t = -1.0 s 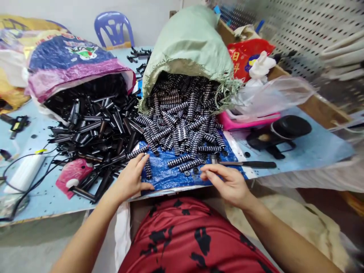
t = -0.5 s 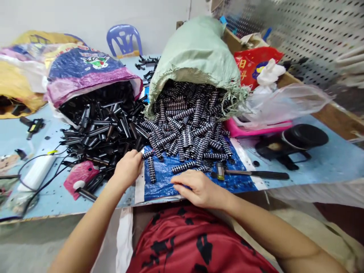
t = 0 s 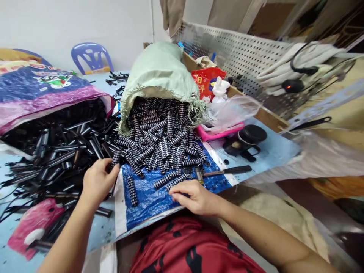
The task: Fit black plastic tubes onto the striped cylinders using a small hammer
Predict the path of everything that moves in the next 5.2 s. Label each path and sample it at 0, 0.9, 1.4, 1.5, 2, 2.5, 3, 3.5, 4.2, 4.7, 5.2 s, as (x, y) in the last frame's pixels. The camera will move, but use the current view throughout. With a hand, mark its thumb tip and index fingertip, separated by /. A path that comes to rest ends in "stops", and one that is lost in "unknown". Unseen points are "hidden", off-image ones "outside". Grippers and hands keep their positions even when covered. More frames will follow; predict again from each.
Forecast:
black and silver striped cylinder: (115, 159) hidden hidden hidden hidden hidden hidden hidden hidden hidden (156, 207)
left hand: (118, 164)/(114, 162) (170, 161)/(168, 154) (160, 155)/(156, 159) (161, 154)/(158, 153) (169, 192)/(168, 201) (166, 187)/(166, 193) (174, 195)/(174, 198) (170, 198)/(171, 201) (159, 197)/(162, 200) (161, 201)/(163, 204) (154, 193)/(158, 192)
right hand: (174, 198)/(169, 199) (167, 139)/(167, 140) (181, 135)/(183, 138) (184, 137)/(189, 140) (187, 179)/(183, 173) (182, 179)/(178, 176) (179, 178)/(172, 179) (173, 186)/(166, 184) (172, 192)/(169, 190) (165, 191)/(166, 189) (192, 179)/(190, 179)

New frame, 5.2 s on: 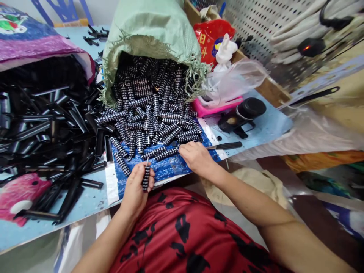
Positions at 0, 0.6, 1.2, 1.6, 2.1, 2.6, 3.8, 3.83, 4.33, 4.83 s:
black and silver striped cylinder: (146, 178) (153, 178) (145, 178) (157, 178) (157, 179) (161, 177) (161, 180) (160, 179) (150, 180) (121, 184)
left hand: (144, 165)/(149, 165) (158, 170)/(160, 170) (148, 167)/(148, 163) (160, 167)/(162, 165) (159, 172)/(161, 170) (162, 172)/(161, 171) (165, 168)/(164, 167) (165, 169)/(164, 168) (153, 170)/(153, 168) (107, 181)/(107, 176)
right hand: (184, 152)/(182, 153) (162, 160)/(159, 158) (181, 162)/(178, 156) (176, 157)/(170, 152) (164, 165)/(159, 161) (168, 164)/(163, 160) (175, 154)/(172, 154) (171, 156)/(169, 155) (154, 180)/(152, 163) (129, 193)/(112, 169)

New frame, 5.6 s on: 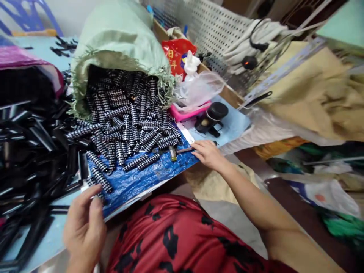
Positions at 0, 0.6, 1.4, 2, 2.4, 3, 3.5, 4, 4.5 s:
small hammer with black handle: (191, 149) (208, 144) stops
black and silver striped cylinder: hidden hidden (132, 190) (143, 184) (153, 186) (143, 184) (149, 185) (142, 188) (137, 189)
right hand: (193, 152)/(190, 146) (184, 143)/(186, 135) (161, 175)/(159, 161) (176, 153)/(175, 148) (160, 162)/(152, 162) (175, 150)/(173, 147) (165, 156)/(161, 154) (147, 168)/(143, 167) (143, 201)/(137, 174)

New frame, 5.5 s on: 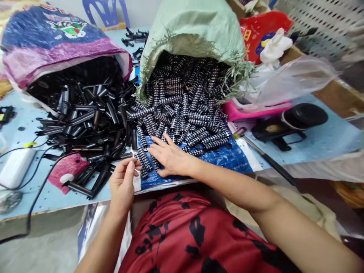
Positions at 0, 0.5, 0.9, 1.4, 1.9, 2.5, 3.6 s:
left hand: (134, 162)/(136, 160) (139, 165)/(139, 163) (163, 164)/(160, 161) (170, 164)/(167, 163) (173, 167)/(170, 166) (237, 169)/(245, 165) (201, 167)/(202, 163)
right hand: (159, 170)/(150, 151) (184, 156)/(180, 145) (225, 122)/(223, 124) (222, 121)/(222, 126) (239, 122)/(233, 126) (263, 170)/(258, 175) (210, 130)/(208, 124)

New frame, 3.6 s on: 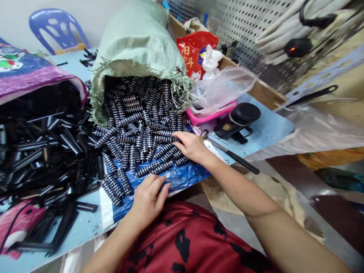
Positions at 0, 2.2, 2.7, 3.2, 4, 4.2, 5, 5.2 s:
black and silver striped cylinder: hidden hidden hidden hidden (138, 191) (146, 194) (159, 189) (158, 190)
right hand: (174, 143)/(172, 138) (156, 122)/(153, 117) (145, 92)/(148, 97) (136, 111)/(137, 115) (201, 151)/(198, 151) (200, 149)/(196, 145) (170, 176)/(167, 169) (179, 164)/(175, 162)

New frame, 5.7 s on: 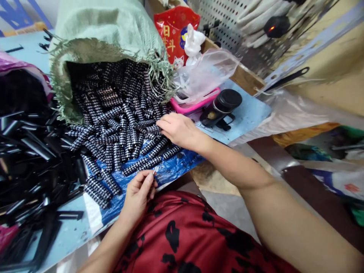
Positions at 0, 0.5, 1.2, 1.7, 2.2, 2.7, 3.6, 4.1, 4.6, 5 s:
black and silver striped cylinder: (151, 188) (153, 183) (156, 188) (149, 184) (157, 181) (154, 183) (147, 183) (146, 186) (144, 190) (136, 194)
left hand: (153, 175)/(156, 175) (155, 171)/(158, 174) (158, 181)/(161, 181) (153, 174)/(152, 168) (160, 173)/(161, 170) (156, 177)/(156, 173) (143, 170)/(149, 165) (146, 176)/(149, 175) (143, 183)/(147, 180) (133, 184)/(137, 178)
right hand: (163, 130)/(161, 128) (179, 159)/(177, 156) (165, 172)/(159, 167) (180, 145)/(175, 144) (171, 157)/(164, 155) (163, 167)/(156, 164) (175, 141)/(176, 138) (166, 151)/(163, 148) (149, 175)/(145, 170) (138, 211)/(128, 177)

